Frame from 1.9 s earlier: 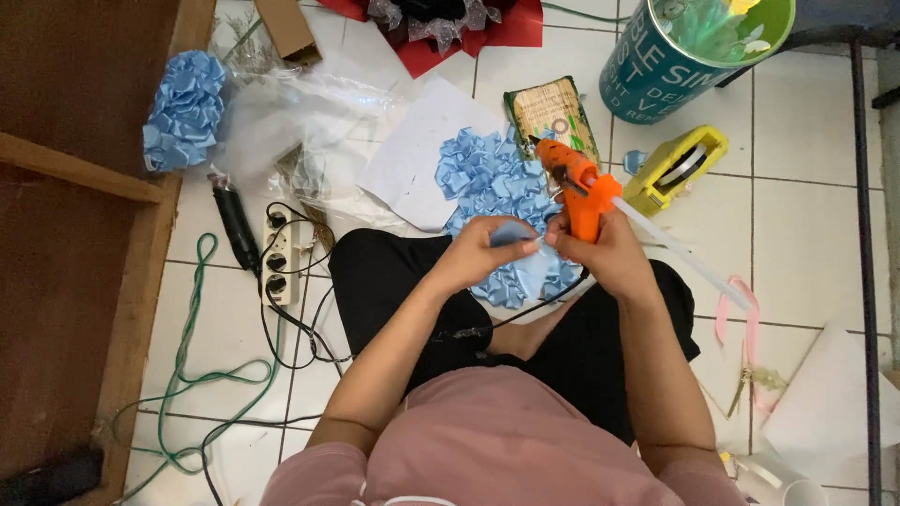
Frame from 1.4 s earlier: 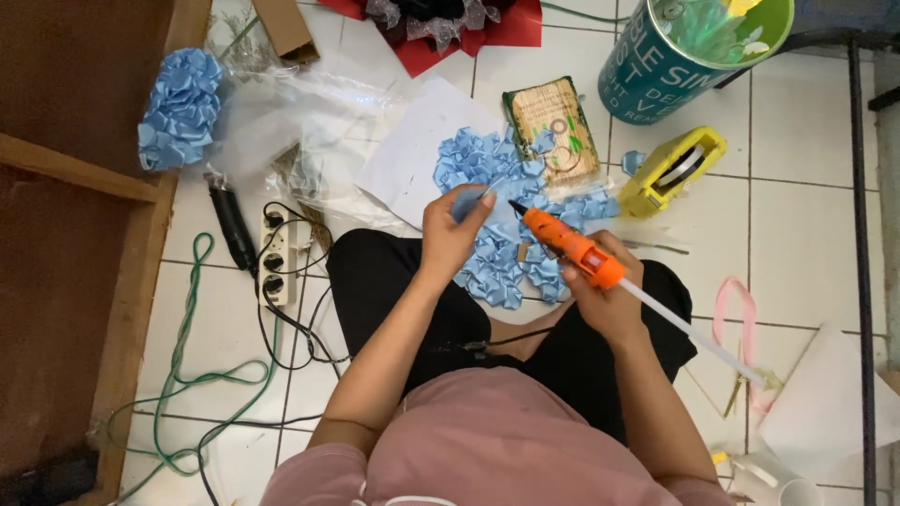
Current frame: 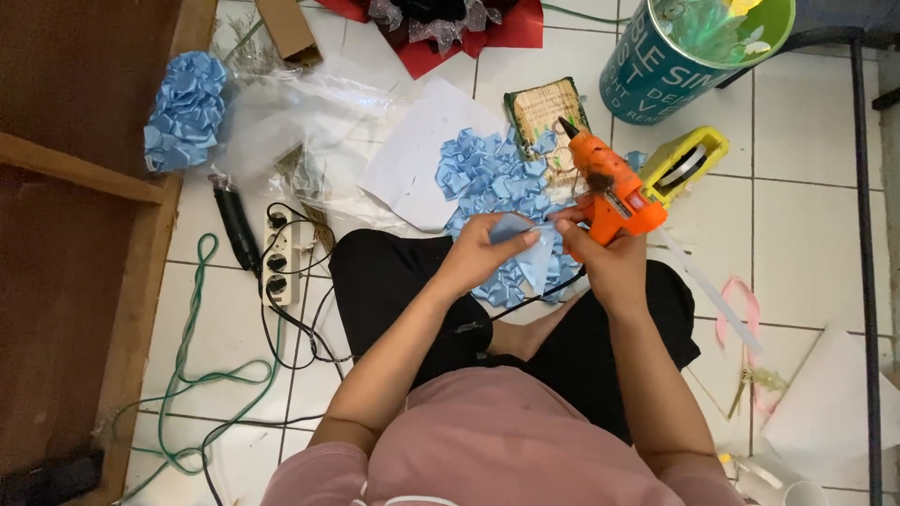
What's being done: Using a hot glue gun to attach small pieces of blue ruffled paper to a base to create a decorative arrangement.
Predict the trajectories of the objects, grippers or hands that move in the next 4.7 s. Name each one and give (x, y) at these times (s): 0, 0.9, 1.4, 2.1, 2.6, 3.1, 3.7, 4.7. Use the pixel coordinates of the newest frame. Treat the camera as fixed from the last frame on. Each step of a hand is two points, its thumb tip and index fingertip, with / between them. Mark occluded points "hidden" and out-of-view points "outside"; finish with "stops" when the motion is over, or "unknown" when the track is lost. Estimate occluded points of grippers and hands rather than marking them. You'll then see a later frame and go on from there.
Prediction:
orange hot glue gun: (610, 183) (586, 187) (595, 241) (576, 205) (582, 182) (593, 178) (568, 195) (591, 185)
blue satin ribbon piece: (537, 256) (536, 246) (520, 232) (530, 231) (540, 220) (537, 218) (534, 253) (532, 235)
left hand: (536, 240)/(537, 235) (527, 234)/(537, 228) (514, 214)/(507, 229) (522, 215)/(528, 217) (536, 228)/(538, 213) (533, 228)/(528, 238) (537, 234)/(531, 241) (521, 213)/(514, 232)
right hand: (562, 225)/(579, 204) (549, 240)/(556, 213) (554, 260)/(557, 249) (535, 243)/(551, 236) (539, 244)/(561, 210) (543, 236)/(566, 200) (554, 259)/(554, 226) (544, 235)/(563, 210)

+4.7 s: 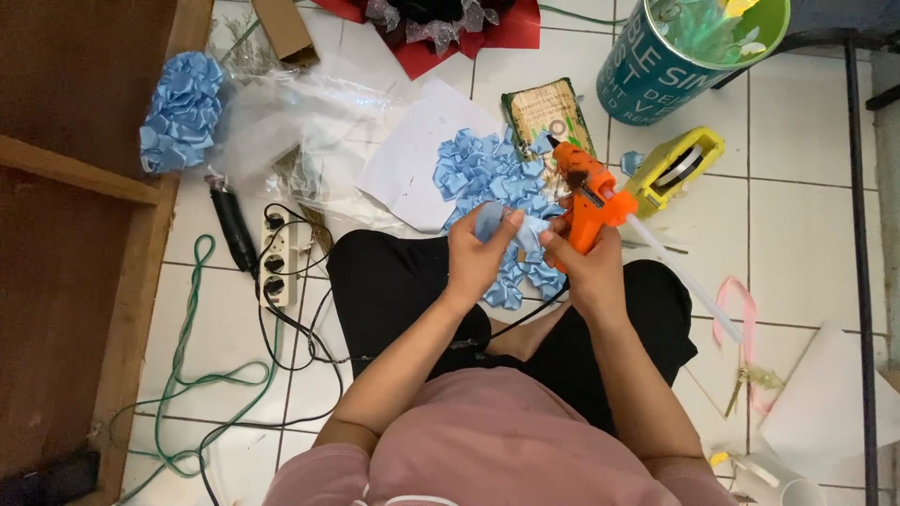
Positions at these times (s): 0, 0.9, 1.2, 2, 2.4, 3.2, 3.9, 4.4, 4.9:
orange hot glue gun: (591, 186) (599, 183) (595, 185) (592, 187) (576, 219) (548, 248) (613, 185) (589, 214) (584, 220)
blue satin ribbon piece: hidden (477, 236) (481, 232) (526, 237) (503, 212) (495, 196) (536, 244) (532, 247) (530, 249)
blue satin ribbon piece: hidden (464, 194) (454, 194) (483, 220) (461, 211) (453, 200) (495, 228) stops
left hand: (520, 214)/(514, 232) (479, 202)/(499, 181) (468, 194)/(489, 177) (514, 215)/(509, 231) (490, 207)/(486, 208) (480, 192)/(479, 189) (523, 232)/(523, 227) stops
right hand: (544, 235)/(562, 211) (557, 230)/(574, 204) (559, 227)/(571, 205) (539, 230)/(565, 204) (568, 241)/(567, 246) (544, 266)/(563, 270) (562, 221)/(583, 210) (546, 233)/(557, 228) (555, 230)/(568, 213)

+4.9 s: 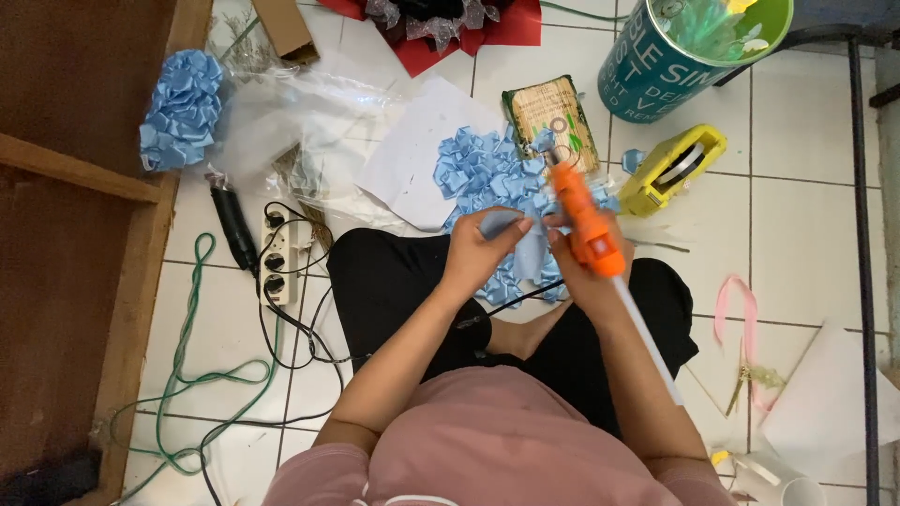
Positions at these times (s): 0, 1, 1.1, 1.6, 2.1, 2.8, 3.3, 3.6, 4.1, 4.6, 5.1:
orange hot glue gun: (584, 218) (607, 183) (615, 189) (570, 236) (561, 250) (544, 204) (568, 197) (587, 192) (580, 185) (579, 184) (585, 173)
blue satin ribbon piece: (530, 247) (536, 238) (529, 232) (520, 227) (515, 222) (524, 239) (533, 213) (517, 196) (531, 235) stops
blue satin ribbon piece: (496, 222) (495, 222) (489, 216) (480, 207) (474, 202) (488, 218) (486, 217) (483, 223) (483, 220) (492, 229) (490, 222)
left hand: (528, 225)/(527, 222) (528, 228)/(525, 227) (520, 220)/(517, 219) (512, 211)/(508, 216) (507, 204)/(503, 210) (522, 224)/(520, 221) (524, 230)/(518, 220) (518, 213)/(510, 213) (511, 237)/(512, 228) (516, 234)/(518, 238) (522, 225)/(517, 224)
right hand: (555, 228)/(568, 211) (555, 228)/(581, 205) (553, 231)/(579, 205) (538, 248)/(559, 226) (534, 256)/(558, 237) (536, 236)/(550, 209) (532, 227)/(560, 207) (518, 231)/(559, 204) (549, 250)/(562, 211) (554, 248)/(562, 213) (551, 232)/(564, 198)

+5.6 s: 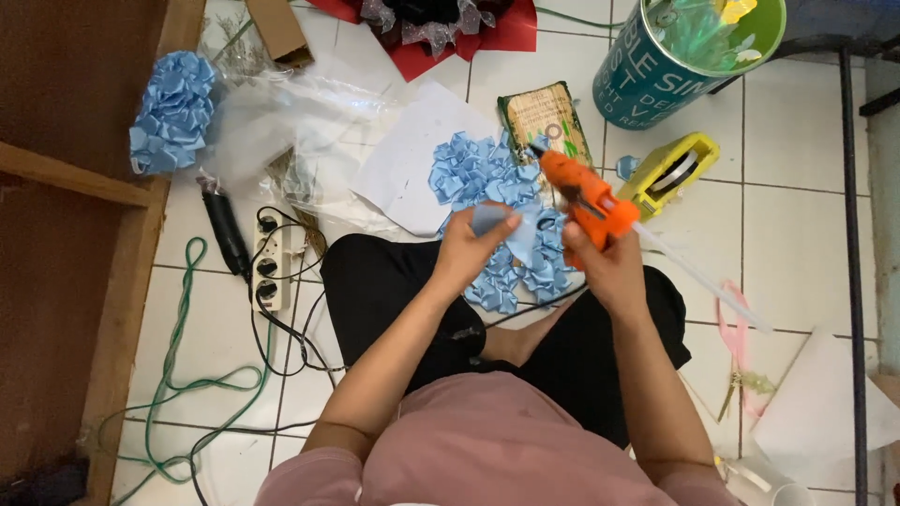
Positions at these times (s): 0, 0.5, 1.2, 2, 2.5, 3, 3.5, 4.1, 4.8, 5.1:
orange hot glue gun: (586, 194) (567, 247) (577, 252) (593, 218) (587, 191) (616, 190) (576, 260) (600, 186) (613, 192) (602, 187)
blue satin ribbon piece: (523, 239) (505, 224) (504, 215) (533, 259) (538, 250) (525, 239) (526, 236) (539, 229) (532, 227) (538, 240)
blue satin ribbon piece: (487, 218) (473, 213) (466, 209) (504, 227) (507, 235) (489, 211) (495, 212) (502, 229) (491, 230) (493, 228)
left hand: (517, 221)/(514, 218) (496, 203)/(499, 203) (488, 200)/(491, 200) (534, 234)/(529, 242) (530, 238)/(533, 235) (519, 222)/(515, 212) (526, 224)/(521, 222) (531, 227)/(532, 217) (534, 233)/(529, 209) (530, 226)/(524, 229)
right hand: (565, 228)/(570, 216) (561, 265)/(575, 266) (565, 270)/(579, 270) (549, 235)/(550, 227) (547, 237)/(556, 214) (552, 243)/(568, 207) (540, 259)/(552, 244) (544, 247)/(574, 209) (548, 235)/(565, 225) (549, 245)/(567, 221)

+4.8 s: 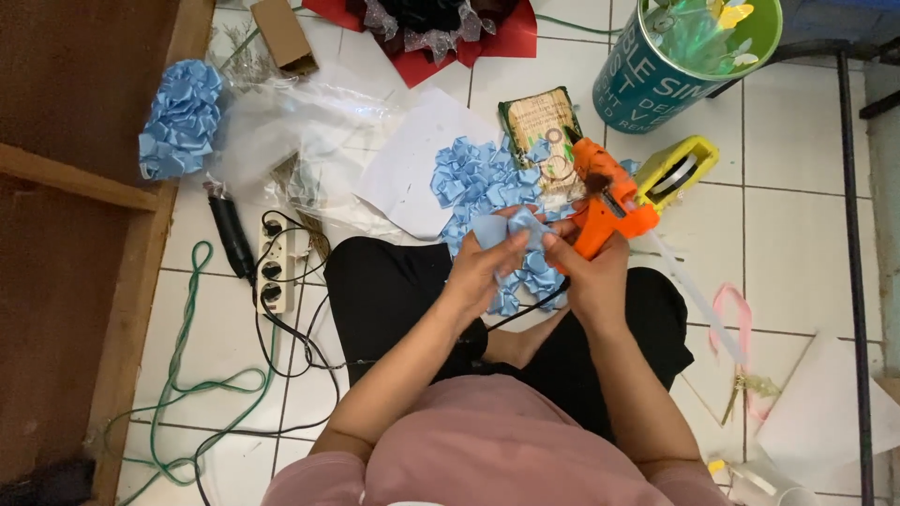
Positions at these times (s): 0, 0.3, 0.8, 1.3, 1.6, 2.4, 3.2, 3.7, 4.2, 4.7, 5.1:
orange hot glue gun: (609, 193) (598, 187) (592, 190) (582, 198) (574, 195) (554, 243) (548, 258) (608, 192) (595, 214) (542, 246) (597, 197)
blue satin ribbon piece: (488, 231) (490, 229) (484, 230) (476, 231) (504, 246) (504, 214) (499, 202) (531, 241) (533, 248) (521, 259) (525, 250)
left hand: (531, 233)/(526, 210) (527, 227)/(521, 230) (520, 223)/(515, 228) (462, 195)/(501, 176) (493, 217)/(528, 187) (488, 212)/(486, 207) (486, 202)/(483, 195) (515, 235)/(516, 228) (518, 232)/(522, 229) (516, 232)/(524, 229) (525, 232)/(524, 223)
right hand: (545, 235)/(562, 226) (546, 245)/(564, 222) (544, 241)/(567, 214) (546, 242)/(566, 218) (519, 239)/(548, 213) (543, 261)/(564, 268) (537, 274)/(560, 282) (558, 226)/(581, 211) (542, 229)/(554, 223) (535, 245)/(547, 228) (537, 238)/(569, 211)

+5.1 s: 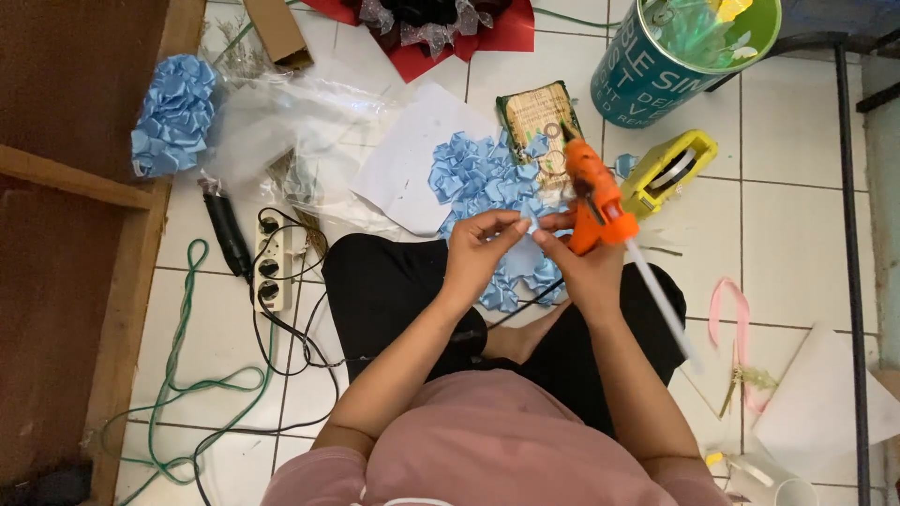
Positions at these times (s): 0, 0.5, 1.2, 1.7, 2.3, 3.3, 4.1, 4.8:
orange hot glue gun: (596, 193) (587, 188) (596, 231) (562, 206) (592, 194) (591, 185) (588, 188) (571, 249)
blue satin ribbon piece: (525, 246) (527, 251) (516, 226) (527, 231) (516, 206) (538, 229) (531, 250) (506, 219)
left hand: (524, 228)/(524, 220) (525, 225)/(523, 223) (504, 212)/(507, 206) (520, 228)/(523, 219) (517, 225)/(513, 214) (523, 229)/(525, 238) (529, 235)/(530, 233) (495, 198)/(501, 198)
right hand: (537, 234)/(569, 207) (538, 238)/(562, 208) (539, 250)/(537, 225) (542, 235)/(559, 213) (535, 228)/(561, 213) (557, 246)/(570, 210) (557, 237)/(572, 213) (560, 261)/(576, 265)

